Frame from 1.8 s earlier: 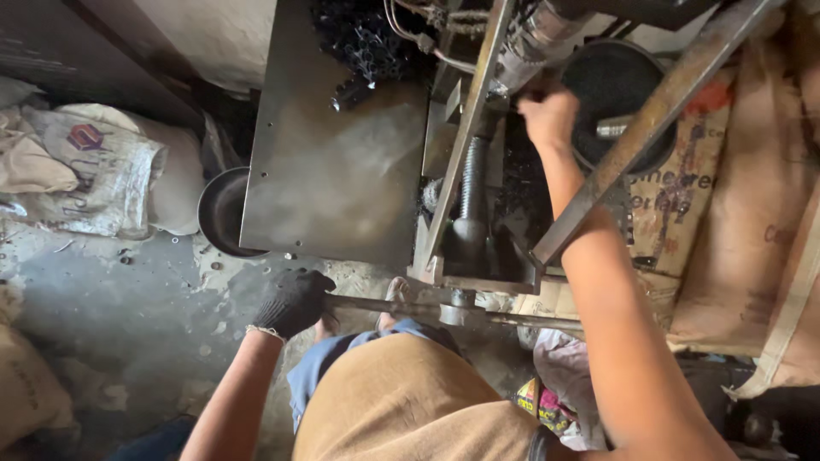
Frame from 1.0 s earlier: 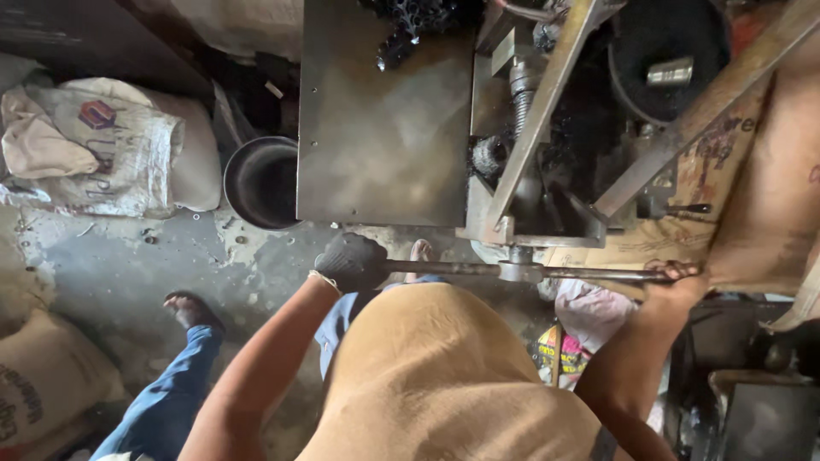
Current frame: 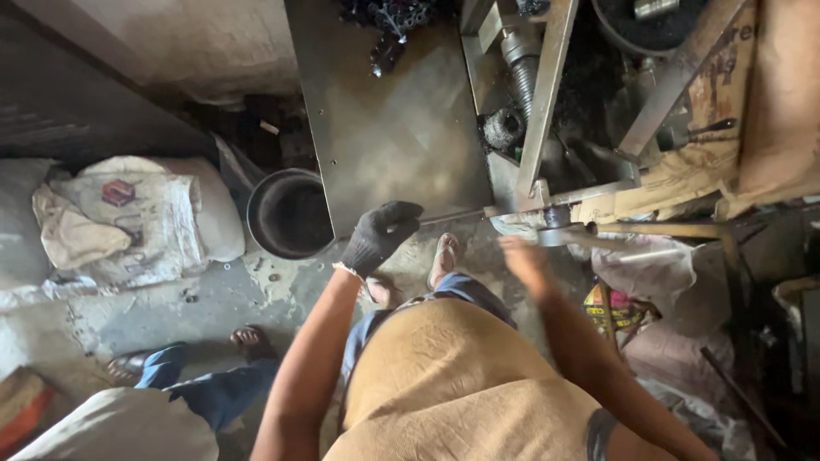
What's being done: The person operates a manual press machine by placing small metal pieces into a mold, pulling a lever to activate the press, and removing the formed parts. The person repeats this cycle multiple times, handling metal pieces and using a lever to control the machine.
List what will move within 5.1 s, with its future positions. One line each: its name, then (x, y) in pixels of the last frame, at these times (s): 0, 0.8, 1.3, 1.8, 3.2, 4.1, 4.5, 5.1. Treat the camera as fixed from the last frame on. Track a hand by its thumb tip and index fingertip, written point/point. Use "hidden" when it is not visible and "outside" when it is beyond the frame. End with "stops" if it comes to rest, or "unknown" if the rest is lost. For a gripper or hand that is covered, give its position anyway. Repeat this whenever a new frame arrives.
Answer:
long steel screw handle bar: (538, 228) (666, 236) (642, 242) stops
metal mold half with guide pins: hidden hidden (478, 53) (423, 82) (423, 158) (369, 175) (371, 179) (379, 176)
metal mold half with round cavities: (492, 26) (492, 26) (483, 65) (431, 95) (434, 171) (414, 151) stops
black molded plastic ring cluster: hidden hidden hidden hidden hidden (412, 153) (442, 89) hidden
left hand: (416, 227)/(419, 210) (418, 79)/(407, 66) (498, 54)/(468, 23) (430, 94)/(409, 58) (441, 181)/(442, 112) (385, 214)/(328, 146) (389, 216)/(335, 153) (397, 214)/(359, 156)
right hand: (503, 236)/(501, 235) (760, 146)/(761, 144) (555, 36)/(546, 42) (599, 58)/(595, 47) (567, 157)/(572, 156) (431, 152)/(440, 148) (438, 75)/(441, 86) (444, 181)/(418, 135)

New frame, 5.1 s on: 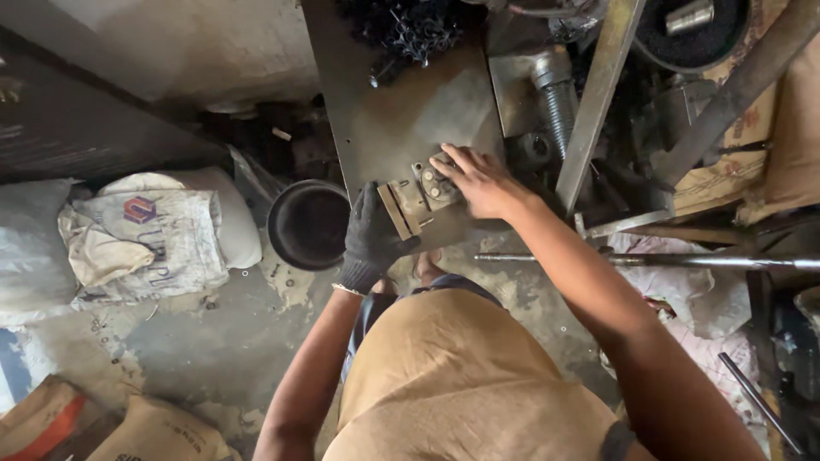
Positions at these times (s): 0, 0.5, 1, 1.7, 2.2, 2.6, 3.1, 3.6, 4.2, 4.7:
long steel screw handle bar: (647, 260) (647, 260) (647, 260) (647, 260) (647, 260) (647, 260) (647, 260) (684, 287) (614, 278) (635, 259)
metal mold half with guide pins: (401, 209) (405, 181) (427, 179) (501, 86) (513, 54) (519, 59) (536, 58) (541, 54) stops
metal mold half with round cavities: (439, 182) (445, 179) (444, 185) (513, 93) (519, 66) (522, 71) (540, 70) (541, 62) stops
left hand: (418, 240)/(378, 186) (407, 216)/(387, 153) (424, 211)/(419, 150) (504, 111)/(475, 86) (510, 82)/(495, 47) (511, 86)/(502, 79) (523, 79)/(510, 80) (350, 203)/(356, 191) (404, 256)/(401, 238) (466, 290)/(465, 256)
right hand: (463, 203)/(437, 160) (456, 207)/(427, 155) (447, 196)/(462, 141) (598, 197)/(612, 179) (586, 209)/(597, 200) (593, 208)/(600, 211) (601, 200)/(605, 202) (701, 304)/(703, 298) (493, 299)/(484, 289) (792, 241)/(785, 246)

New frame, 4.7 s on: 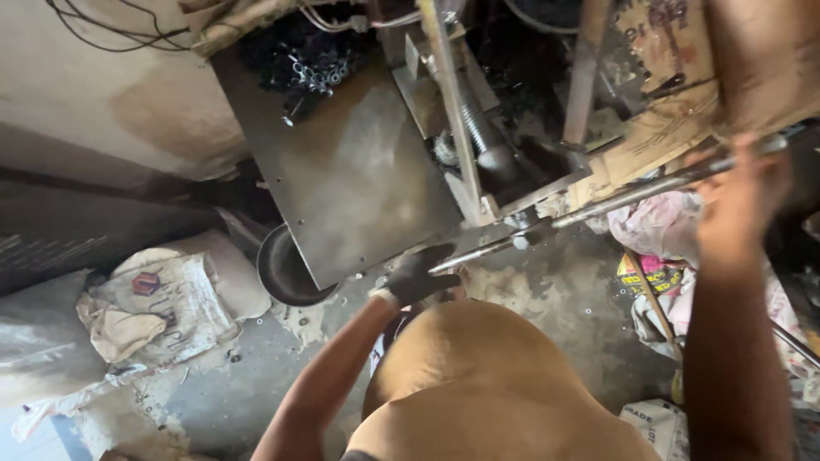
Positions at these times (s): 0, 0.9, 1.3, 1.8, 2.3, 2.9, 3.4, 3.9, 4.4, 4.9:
long steel screw handle bar: (602, 207) (546, 232) (546, 228) (519, 240) (512, 240) (521, 241) stops
small control lever with black grip: (666, 86) (666, 86) (666, 86) (666, 86) (639, 68) (624, 51) (631, 51) stops
left hand: (452, 281)/(446, 250) (424, 300)/(410, 303) (437, 291)/(423, 293) (460, 276)/(457, 276) (457, 279)/(453, 278) (477, 278)/(466, 282) stops
right hand: (743, 146)/(741, 153) (679, 144)/(673, 145) (678, 133)/(663, 136) (686, 112)/(684, 106) (611, 60)/(611, 49) (603, 48)/(597, 44) (613, 46)/(608, 42) (616, 45)/(610, 40) stops

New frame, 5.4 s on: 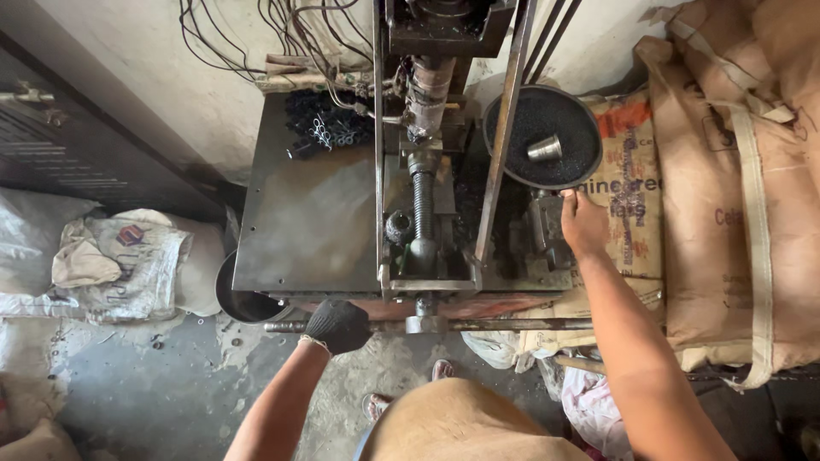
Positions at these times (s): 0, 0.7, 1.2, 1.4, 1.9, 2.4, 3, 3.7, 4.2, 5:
long steel screw handle bar: (429, 324) (431, 332) (434, 314) (439, 312) (440, 317) (446, 335) (447, 339) (462, 322) (505, 330) (498, 326)
small control lever with black grip: (573, 202) (580, 196) (582, 247) (587, 245) (587, 258) hidden hidden (574, 227) stops
left hand: (366, 329)/(356, 331) (371, 327)/(362, 331) (370, 322)/(362, 321) (374, 320)/(367, 321) (324, 318)/(310, 317) (323, 328)/(312, 326) (322, 328)/(312, 323) (332, 320)/(321, 323) (368, 326)/(370, 316) (316, 275)/(322, 267)
right hand: (569, 192)/(565, 193) (587, 192)/(583, 183) (577, 246)/(578, 244) (587, 248)/(579, 236) (597, 255)/(597, 245) (550, 184)/(549, 180) (563, 115)/(560, 121) (654, 290)/(630, 299) (670, 317)/(647, 333) (613, 313)/(597, 299)

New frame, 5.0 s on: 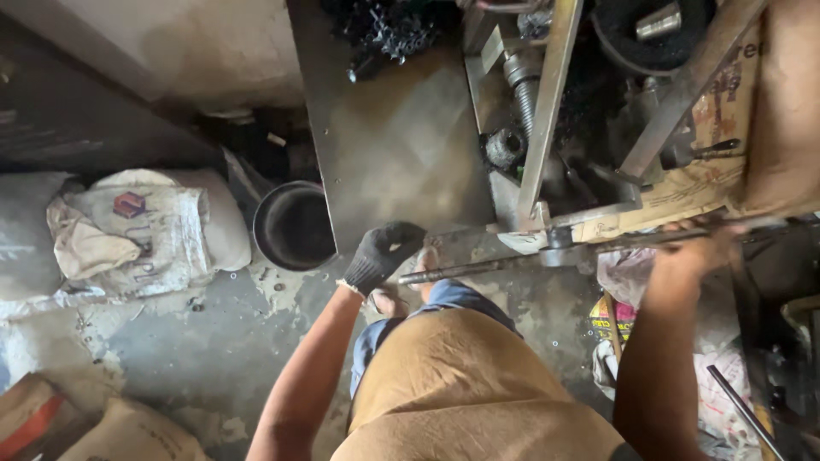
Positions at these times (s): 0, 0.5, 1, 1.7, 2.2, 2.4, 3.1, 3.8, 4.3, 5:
long steel screw handle bar: (589, 250) (639, 252) (631, 256) stops
metal mold half with guide pins: (491, 35) (491, 35) (487, 56) (405, 134) (389, 173) (400, 154) (424, 168) (386, 173) (366, 185) (371, 193)
metal mold half with round cavities: (496, 47) (496, 47) (496, 63) (415, 142) (397, 181) (407, 179) (436, 180) (412, 166) stops
left hand: (417, 245)/(419, 233) (448, 181)/(446, 167) (504, 51)/(468, 28) (405, 153)/(379, 117) (410, 198)/(370, 143) (417, 157)/(398, 134) (438, 195)/(445, 129) (401, 206)/(381, 132) (379, 227)/(325, 157) (381, 228)/(343, 170)
right hand: (740, 232)/(709, 216) outside (545, 55)/(540, 65) (560, 162)/(559, 150) (554, 177)/(558, 175) (554, 178)/(558, 176) (558, 172)/(562, 171) (538, 176)/(541, 170) (428, 168)/(436, 165) (451, 51)/(448, 52)

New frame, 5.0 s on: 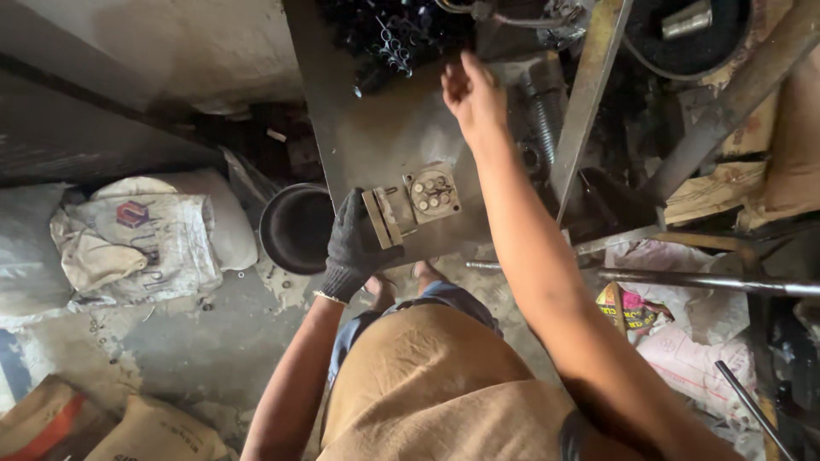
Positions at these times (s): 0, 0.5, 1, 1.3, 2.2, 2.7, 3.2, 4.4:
long steel screw handle bar: (647, 277) (647, 277) (647, 277) (647, 277) (647, 277) (647, 277) (647, 277) (579, 290)
metal mold half with guide pins: (388, 214) (395, 219) (394, 212) (414, 204) (493, 94) (510, 75) (521, 68) (543, 73)
metal mold half with round cavities: (432, 193) (434, 202) (430, 214) (432, 212) (506, 101) (515, 86) (526, 79) (544, 82)
left hand: (401, 251)/(360, 194) (405, 250)/(372, 197) (397, 246)/(373, 186) (404, 247)/(396, 182) (497, 117)/(472, 88) (502, 96)/(496, 77) (523, 84)/(508, 61) (392, 257)/(391, 240)
right hand: (468, 63)/(464, 62) (468, 210)/(432, 175) (430, 244)/(413, 193) (449, 219)/(451, 173) (583, 212)/(588, 200) (586, 217)/(591, 215) (592, 215)/(595, 221) (512, 295)/(511, 273)

